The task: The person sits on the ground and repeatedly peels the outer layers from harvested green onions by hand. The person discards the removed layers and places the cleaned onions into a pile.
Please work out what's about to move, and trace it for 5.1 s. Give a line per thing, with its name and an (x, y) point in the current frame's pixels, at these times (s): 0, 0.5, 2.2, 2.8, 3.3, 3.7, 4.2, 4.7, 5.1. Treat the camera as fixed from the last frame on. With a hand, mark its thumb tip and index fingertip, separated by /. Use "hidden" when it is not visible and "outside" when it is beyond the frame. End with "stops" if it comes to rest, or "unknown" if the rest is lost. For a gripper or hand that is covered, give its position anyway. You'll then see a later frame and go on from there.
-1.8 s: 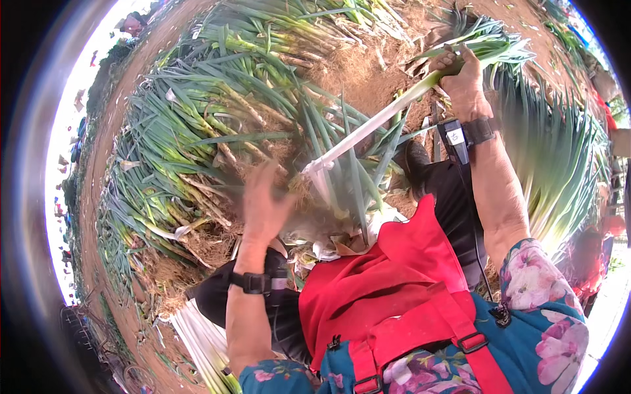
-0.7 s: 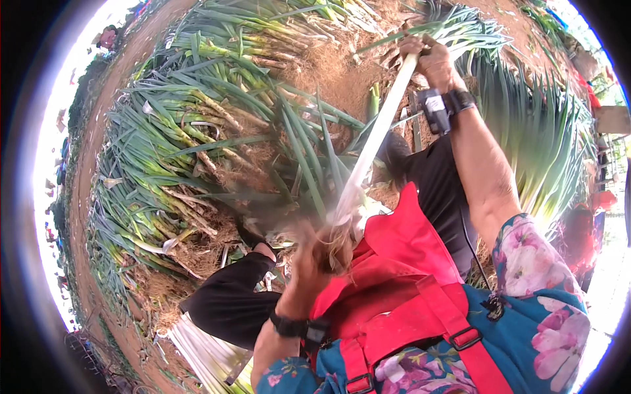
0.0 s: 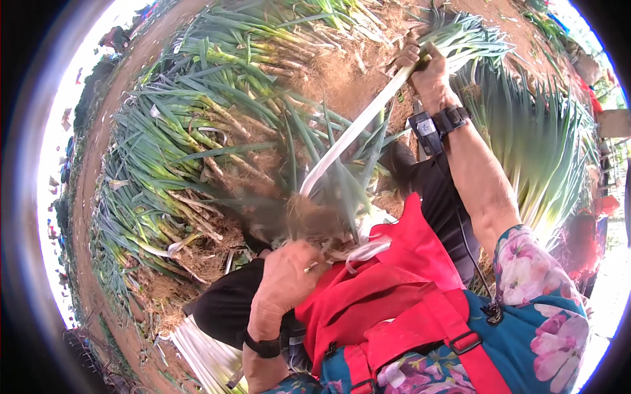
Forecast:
green onion with long white stalk: (380, 102) (383, 96) (363, 114) (359, 102) (367, 106) (372, 112) (390, 112) (415, 97) (398, 102)
left hand: (318, 269)/(318, 256) (342, 176)/(336, 161) (353, 156)/(353, 152) (358, 152)/(354, 148) (356, 155)/(358, 152) (355, 158)/(363, 162) (291, 178)/(299, 177) (266, 215)/(262, 206) (372, 168)/(366, 159)
right hand: (424, 42)/(413, 43) (415, 37)/(397, 38) (367, 55)/(344, 72) (362, 56)/(333, 78) (374, 50)/(332, 68) (378, 43)/(324, 66) (409, 29)/(370, 38) (456, 21)/(427, 25) (428, 28)/(398, 34)

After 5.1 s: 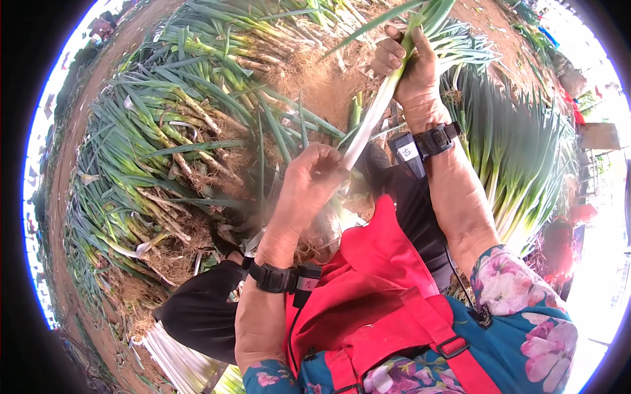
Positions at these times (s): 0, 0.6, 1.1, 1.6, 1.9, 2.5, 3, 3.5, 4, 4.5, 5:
green onion with long white stalk: (380, 104) (375, 112) (354, 121) (348, 132) (360, 122) (393, 69) hidden hidden hidden hidden hidden
green onion with long white stalk: hidden hidden hidden hidden hidden hidden hidden hidden (197, 104) (192, 119) (180, 168)
left hand: (346, 173)/(340, 163) (349, 191)/(338, 188) (318, 198)/(311, 199) (233, 235)/(236, 238) (265, 245)/(256, 229) (290, 274)/(285, 271) (283, 260)/(282, 254) (171, 197)/(171, 188) (193, 205)/(196, 196) (195, 199)/(197, 191) (182, 183)/(197, 184)
right hand: (420, 29)/(387, 32) (395, 35)/(370, 44) (373, 52)/(365, 61) (389, 54)/(381, 64) (399, 61)/(391, 65) (435, 2)/(422, 7) (386, 66)/(386, 67) (248, 128)/(247, 128) (212, 132)/(225, 121) (222, 139)/(219, 147) (249, 209)/(236, 218)

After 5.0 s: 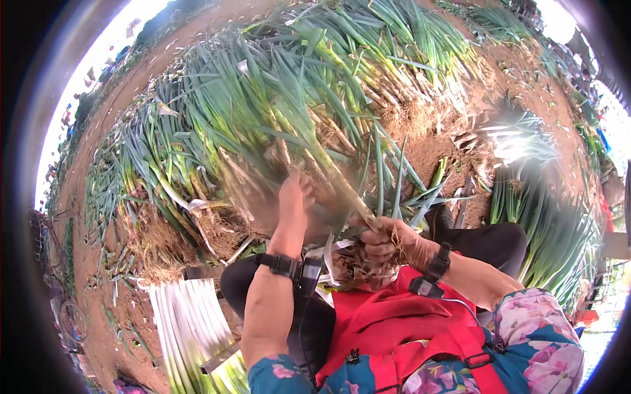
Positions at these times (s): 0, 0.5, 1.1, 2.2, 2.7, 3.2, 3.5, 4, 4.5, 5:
green onion with long white stalk: (317, 153) (332, 172) (353, 183) (356, 201) (388, 167) (424, 131) (435, 158) (436, 161) (473, 167) (447, 173)
left hand: (298, 167)/(304, 174) (320, 151)/(325, 157) (329, 160)/(333, 166) (363, 192)/(359, 193) (397, 167)/(389, 165) (418, 162)/(411, 146) (424, 192)/(424, 185) (387, 178)/(378, 169) (313, 275)/(311, 269) (445, 170)/(439, 172)
right hand: (369, 217)/(350, 220) (397, 259)/(393, 266) (432, 278)/(435, 288) (340, 174)/(346, 171) (376, 126)/(385, 132) (423, 106)/(420, 121) (437, 144)/(431, 153) (452, 134)/(447, 138) (508, 127)/(500, 127) (460, 138)/(449, 136)

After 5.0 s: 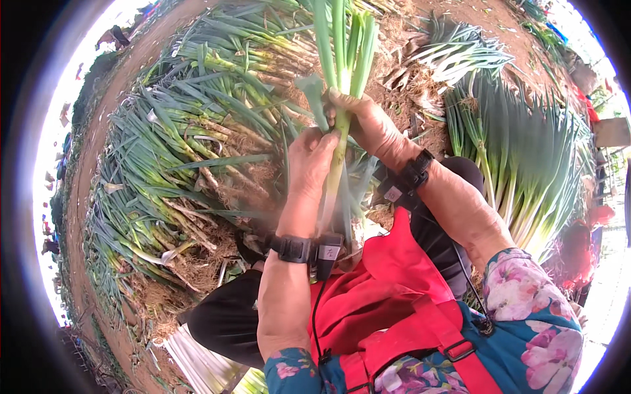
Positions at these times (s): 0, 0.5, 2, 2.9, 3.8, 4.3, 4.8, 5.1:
green onion with long white stalk: (340, 138) (341, 149) (350, 144) (368, 131) (392, 122) (364, 114) (358, 117) (365, 123)
left hand: (335, 136)/(336, 138) (326, 153)/(335, 144) (351, 166)/(340, 154) (275, 203)/(273, 200) (280, 200)/(261, 180) (326, 202)/(324, 187) (319, 199)/(314, 195) (329, 212)/(329, 207)
right hand: (333, 93)/(323, 96) (323, 109)/(313, 110) (336, 85)/(327, 95) (371, 66)/(368, 72) (435, 59)/(432, 66) (409, 49)/(394, 55) (392, 58)/(384, 61) (391, 69)/(387, 74)

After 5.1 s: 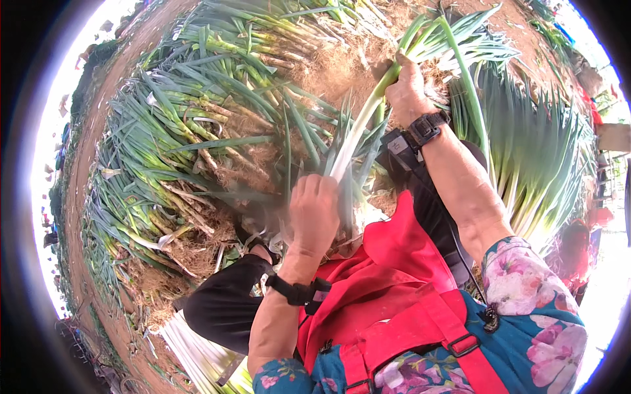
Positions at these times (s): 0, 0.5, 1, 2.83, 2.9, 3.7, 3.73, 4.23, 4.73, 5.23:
thick leafy green onion: hidden hidden hidden hidden hidden (236, 93) (244, 97) (257, 133) (283, 155) (273, 162)
left hand: (331, 194)/(331, 189) (301, 195)/(295, 193) (234, 248)/(235, 240) (264, 227)/(262, 225) (270, 228)/(267, 224) (287, 238)/(280, 228) (287, 235)/(280, 225) (267, 205)/(261, 200) (277, 157)/(282, 158) (263, 149)/(269, 145)
right hand: (398, 53)/(394, 58) (401, 57)/(397, 59) (409, 54)/(400, 58) (287, 108)/(287, 113) (273, 117)/(273, 120) (271, 113)/(275, 110) (279, 125)/(283, 122) (297, 174)/(305, 178) (327, 230)/(335, 224) (326, 235)/(331, 224)

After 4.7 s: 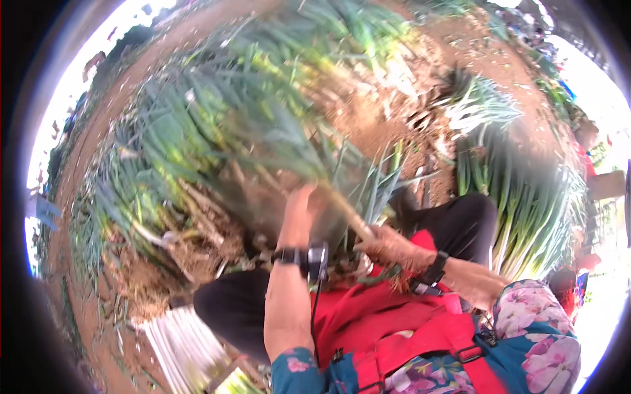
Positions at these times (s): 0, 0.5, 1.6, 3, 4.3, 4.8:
thick leafy green onion: (320, 179) (307, 184) (324, 175) (315, 183) (388, 163) (410, 155)
left hand: (311, 181)/(314, 183) (293, 172)/(298, 171) (309, 165)/(317, 162) (308, 169)/(298, 168) (358, 175)/(353, 162) (340, 230)/(328, 225)
right hand: (355, 248)/(360, 246) (352, 254)/(354, 246) (368, 234)/(362, 243) (347, 233)/(351, 231) (398, 124)/(390, 128) (439, 101)/(429, 103)

